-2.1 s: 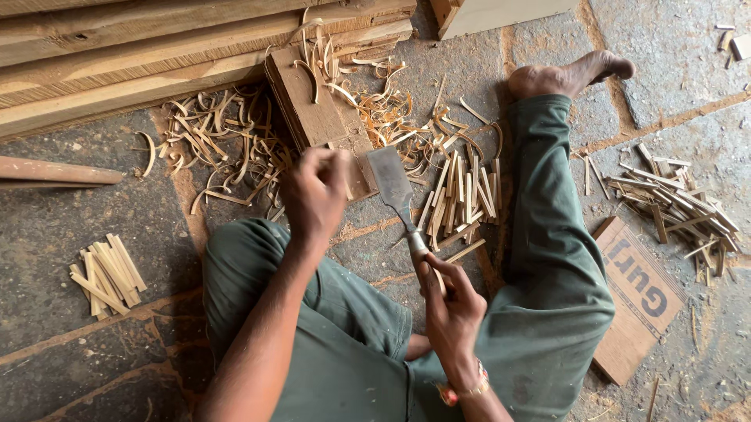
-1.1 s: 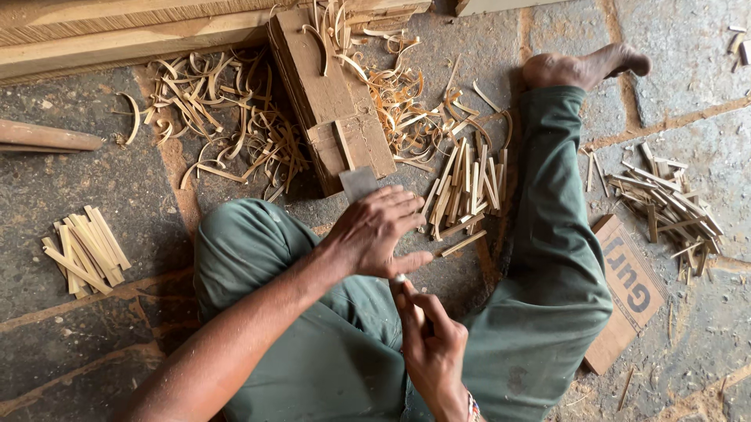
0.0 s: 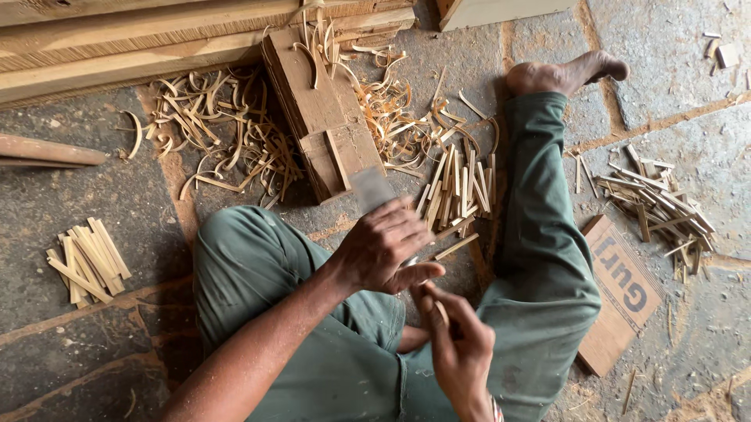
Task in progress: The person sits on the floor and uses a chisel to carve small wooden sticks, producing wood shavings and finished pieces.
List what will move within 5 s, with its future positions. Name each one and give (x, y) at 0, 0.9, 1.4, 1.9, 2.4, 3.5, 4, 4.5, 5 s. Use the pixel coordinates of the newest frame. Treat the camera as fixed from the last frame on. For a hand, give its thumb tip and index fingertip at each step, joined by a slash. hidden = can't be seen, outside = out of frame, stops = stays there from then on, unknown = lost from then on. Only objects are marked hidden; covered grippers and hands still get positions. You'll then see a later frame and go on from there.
wide chisel with wooden handle: (405, 252) (373, 231) (363, 201) (392, 198) (390, 200) (371, 237) (399, 219) (390, 261) (370, 205)
left hand: (435, 277)/(424, 238) (413, 236)/(411, 189) (394, 190)/(396, 146) (338, 154)/(326, 156) (330, 153)/(325, 160) (415, 235)/(405, 202) (428, 246)/(424, 202) (429, 261)/(418, 231) (407, 178)/(412, 150)
right hand: (428, 301)/(428, 283) (390, 271)/(390, 273) (378, 234)/(379, 231) (407, 236)/(404, 226) (406, 243)/(407, 232) (390, 277)/(389, 276) (417, 274)/(418, 258) (410, 305)/(409, 294) (389, 243)/(389, 242)

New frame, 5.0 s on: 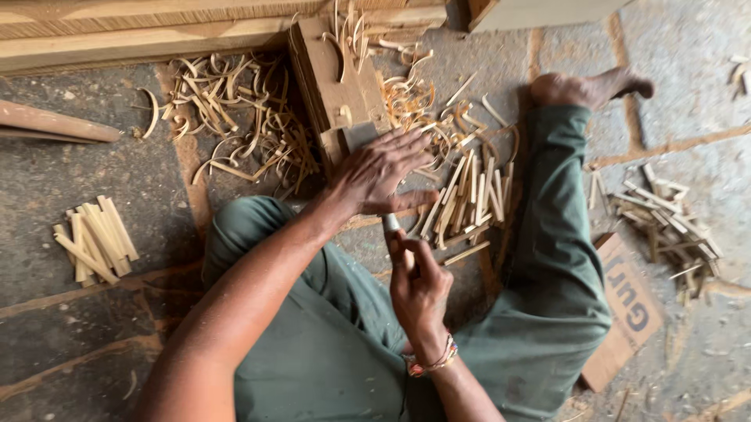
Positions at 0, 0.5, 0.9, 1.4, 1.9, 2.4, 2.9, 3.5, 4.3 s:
wide chisel with wooden handle: (384, 205) (425, 236) (405, 259) (392, 222) (397, 200) (391, 197) (379, 198) (378, 197) (348, 198)
small pale wooden stick: (346, 118) (346, 118) (346, 118) (346, 118) (343, 140) (340, 134) (280, 190) hidden hidden
left hand: (424, 181)/(430, 152) (455, 257)/(454, 211) (448, 266)/(438, 231) (433, 214)/(431, 171) (362, 160)/(353, 157) (345, 161)/(336, 162) (284, 212)/(277, 205) (40, 212)/(35, 214) (409, 188)/(412, 184)
right hand: (401, 246)/(401, 245) (438, 275)/(438, 262) (426, 310)/(427, 298) (408, 262)/(406, 264) (416, 240)/(413, 230) (404, 238)/(405, 230) (391, 236)/(394, 228) (379, 240)/(394, 223) (335, 268)/(344, 265)

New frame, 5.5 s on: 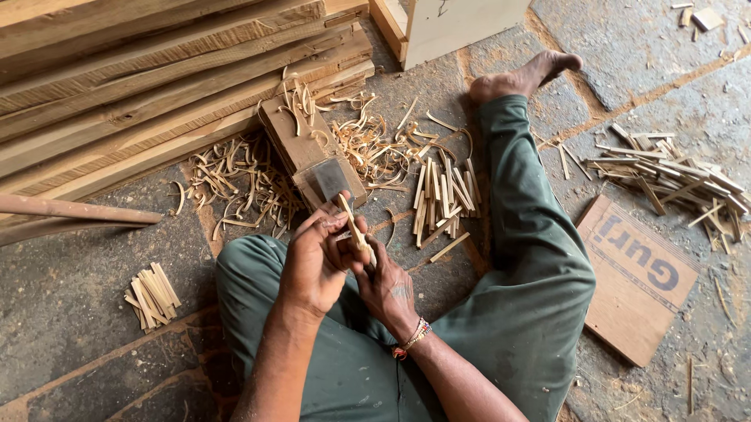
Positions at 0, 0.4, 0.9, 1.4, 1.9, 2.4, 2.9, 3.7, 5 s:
wide chisel with wooden handle: (350, 218) (351, 223) (351, 223) (351, 222) (368, 217) (375, 219) (380, 220) (390, 268) (396, 246)
small pale wooden stick: (354, 226) (324, 220) (332, 219) (346, 231) (317, 199) (322, 193) (329, 194) (322, 188) (329, 199)
left hand: (336, 215)/(348, 194) (317, 220)/(323, 197) (320, 220)/(330, 200) (347, 234)/(350, 217) (315, 197)/(315, 197) (316, 190)/(314, 185) (324, 187)/(319, 185) (420, 254)/(390, 263) (329, 198)/(332, 192)
right hand: (357, 267)/(370, 235) (356, 266)/(368, 235) (353, 266)/(367, 237) (353, 265)/(367, 238) (370, 257)/(382, 235) (376, 258)/(390, 236) (382, 260)/(396, 235) (410, 317)/(418, 289) (404, 289)/(414, 268)

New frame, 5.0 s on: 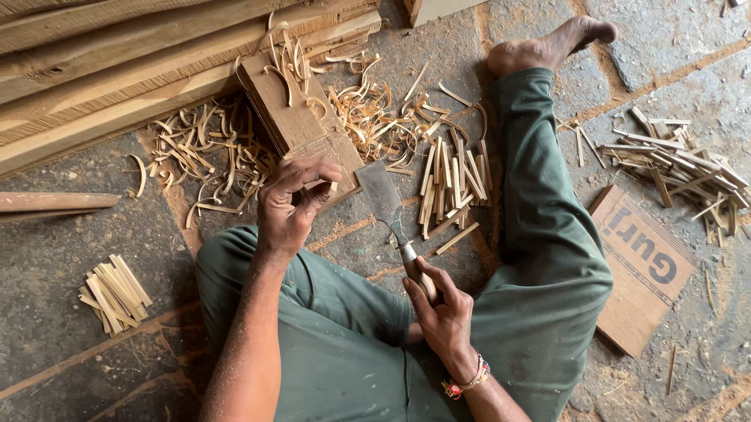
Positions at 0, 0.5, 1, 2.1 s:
wide chisel with wooden handle: (400, 234) (400, 236) (401, 237) (385, 272)
small pale wooden stick: (332, 186) (315, 170) stops
left hand: (332, 185)/(335, 177) (319, 171)/(319, 179) (320, 166)/(311, 163) (429, 263)/(390, 264)
right hand: (408, 281)/(419, 259) (407, 282)/(419, 259) (408, 283)/(418, 259) (400, 322)/(409, 293)

